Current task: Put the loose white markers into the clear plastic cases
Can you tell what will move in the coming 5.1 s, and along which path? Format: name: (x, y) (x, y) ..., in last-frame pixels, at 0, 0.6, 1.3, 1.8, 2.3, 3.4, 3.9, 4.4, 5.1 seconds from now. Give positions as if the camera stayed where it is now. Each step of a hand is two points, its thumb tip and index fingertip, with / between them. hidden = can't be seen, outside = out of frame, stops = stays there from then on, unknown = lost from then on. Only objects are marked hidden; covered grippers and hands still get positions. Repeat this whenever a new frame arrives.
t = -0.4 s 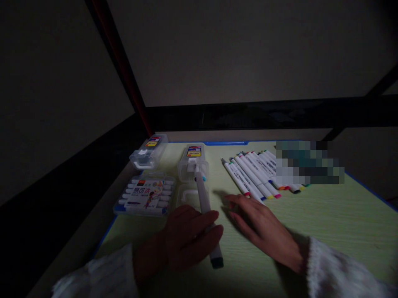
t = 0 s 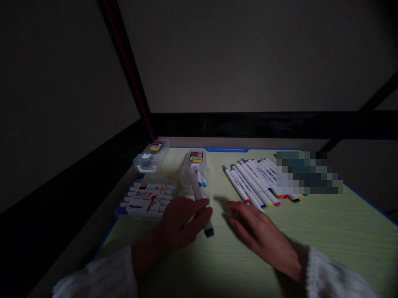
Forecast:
white marker with dark green cap: (201, 203) (200, 195) (200, 190) (197, 187) (193, 184) (194, 178) (193, 175) stops
left hand: (201, 221)/(210, 215) (204, 204)/(202, 209) (199, 201)/(205, 201) (189, 198)/(203, 193) (191, 196)/(202, 188) (192, 190)/(195, 182) (193, 191)/(196, 178) (188, 188)/(194, 176) (180, 192)/(194, 183)
right hand: (233, 220)/(225, 211) (232, 220)/(224, 212) (232, 221)/(223, 213) (233, 224)/(222, 214) (231, 223)/(221, 214) (231, 227)/(220, 218) (231, 227)/(221, 219) (231, 226)/(222, 222) (235, 224)/(228, 228)

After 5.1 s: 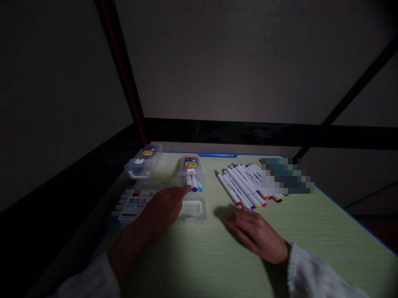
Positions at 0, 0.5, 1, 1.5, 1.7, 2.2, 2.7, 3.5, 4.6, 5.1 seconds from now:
white marker with red cap: (228, 188) (228, 188) (228, 188) (228, 188) (228, 188) (225, 188) (224, 188) (224, 188) (223, 188) (224, 180)
left hand: (178, 198)/(191, 188) (182, 200)/(194, 194) (185, 204)/(193, 203) (187, 204)/(193, 204) (189, 204)/(193, 205) (187, 204)/(193, 206) (187, 204)/(191, 206) (191, 206)/(194, 209) (194, 207)/(194, 210) (192, 206)/(198, 206)
right hand: (231, 226)/(225, 230) (235, 219)/(229, 222) (245, 202)/(246, 201) (241, 205)/(248, 206) (240, 207)/(247, 208) (239, 206)/(248, 210) (238, 205)/(244, 206) (230, 203)/(235, 203) (228, 202)/(232, 207) (231, 197)/(235, 205)

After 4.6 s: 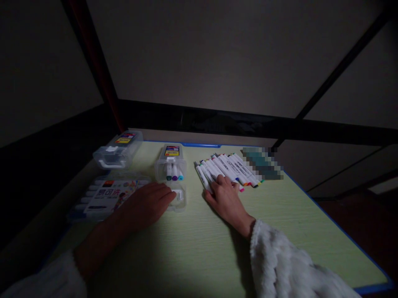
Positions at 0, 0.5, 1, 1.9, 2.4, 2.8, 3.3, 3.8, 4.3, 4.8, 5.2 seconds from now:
white marker with red cap: (203, 177) (205, 170) (200, 169) (183, 189) (180, 189) (180, 189) (181, 189) (185, 189) (188, 191) (188, 189) (181, 188)
left hand: (169, 196)/(171, 200) (167, 196)/(174, 195) (165, 193)/(184, 180) (166, 193)/(183, 175) (165, 193)/(183, 177) (165, 193)/(179, 180) (166, 194)/(180, 181) (167, 195)/(184, 180) (167, 195)/(182, 182) stops
right hand: (207, 191)/(211, 195) (209, 185)/(213, 194) (208, 190)/(211, 198) (198, 203)/(202, 205) (198, 202)/(203, 203) (197, 201)/(203, 202) (198, 203)/(196, 198) (203, 202)/(198, 197) (202, 207)/(199, 203) (197, 207)/(196, 200) (188, 208)/(183, 198)

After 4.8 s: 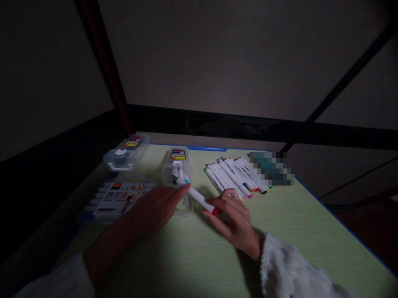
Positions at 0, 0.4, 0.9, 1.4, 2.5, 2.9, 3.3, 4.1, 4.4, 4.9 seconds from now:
white marker with red cap: (195, 195) (188, 193) (180, 189) (176, 188) (167, 182) (167, 183) (167, 181) (167, 179) (167, 177) (167, 176)
left hand: (174, 200)/(189, 188) (172, 201)/(188, 189) (170, 200)/(187, 188) (169, 196)/(182, 185) (159, 188)/(172, 181) (159, 190)/(172, 182) (160, 191)/(172, 181) (162, 189)/(169, 184) (164, 188)/(170, 180) (165, 194)/(170, 177)
right hand: (204, 213)/(204, 206) (195, 214)/(190, 204) (186, 209)/(178, 197) (181, 207)/(172, 193) (183, 214)/(172, 196) (182, 215)/(170, 201) (180, 217)/(167, 205) (179, 219)/(172, 222) stops

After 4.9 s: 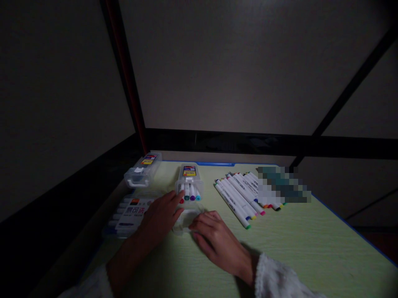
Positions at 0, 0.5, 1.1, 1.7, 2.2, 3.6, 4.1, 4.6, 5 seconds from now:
white marker with red cap: (181, 191) (181, 192) (181, 191) (183, 190) (184, 189) (194, 190) (204, 190) stops
clear plastic marker case with hinged lid: (189, 190) (189, 190) (189, 190) (189, 190) (192, 190) (203, 190) (210, 190) (218, 189) (218, 188)
left hand: (179, 209)/(184, 192) (177, 205)/(183, 198) (177, 205)/(184, 197) (178, 206)/(184, 193) (179, 208)/(184, 192) (190, 214)/(197, 204) (197, 220)/(204, 209) (211, 221)/(219, 214) (222, 230)/(232, 234)
right hand: (194, 235)/(187, 236) (194, 234)/(188, 236) (195, 235)/(189, 237) (196, 234)/(189, 238) (195, 233)/(188, 236) (214, 228)/(212, 236) (225, 228)/(221, 234) (230, 227)/(228, 234) (230, 227)/(228, 235)

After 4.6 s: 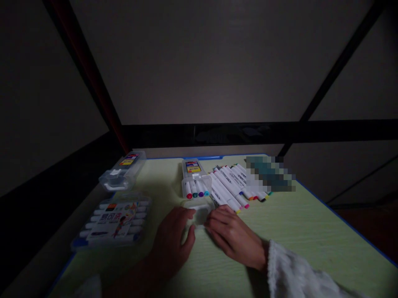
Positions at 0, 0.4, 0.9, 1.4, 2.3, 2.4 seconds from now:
left hand: (188, 224)/(196, 216) (196, 234)/(207, 237) (197, 237)/(208, 244) (197, 232)/(206, 238) (198, 231)/(208, 238) (199, 232)/(210, 238)

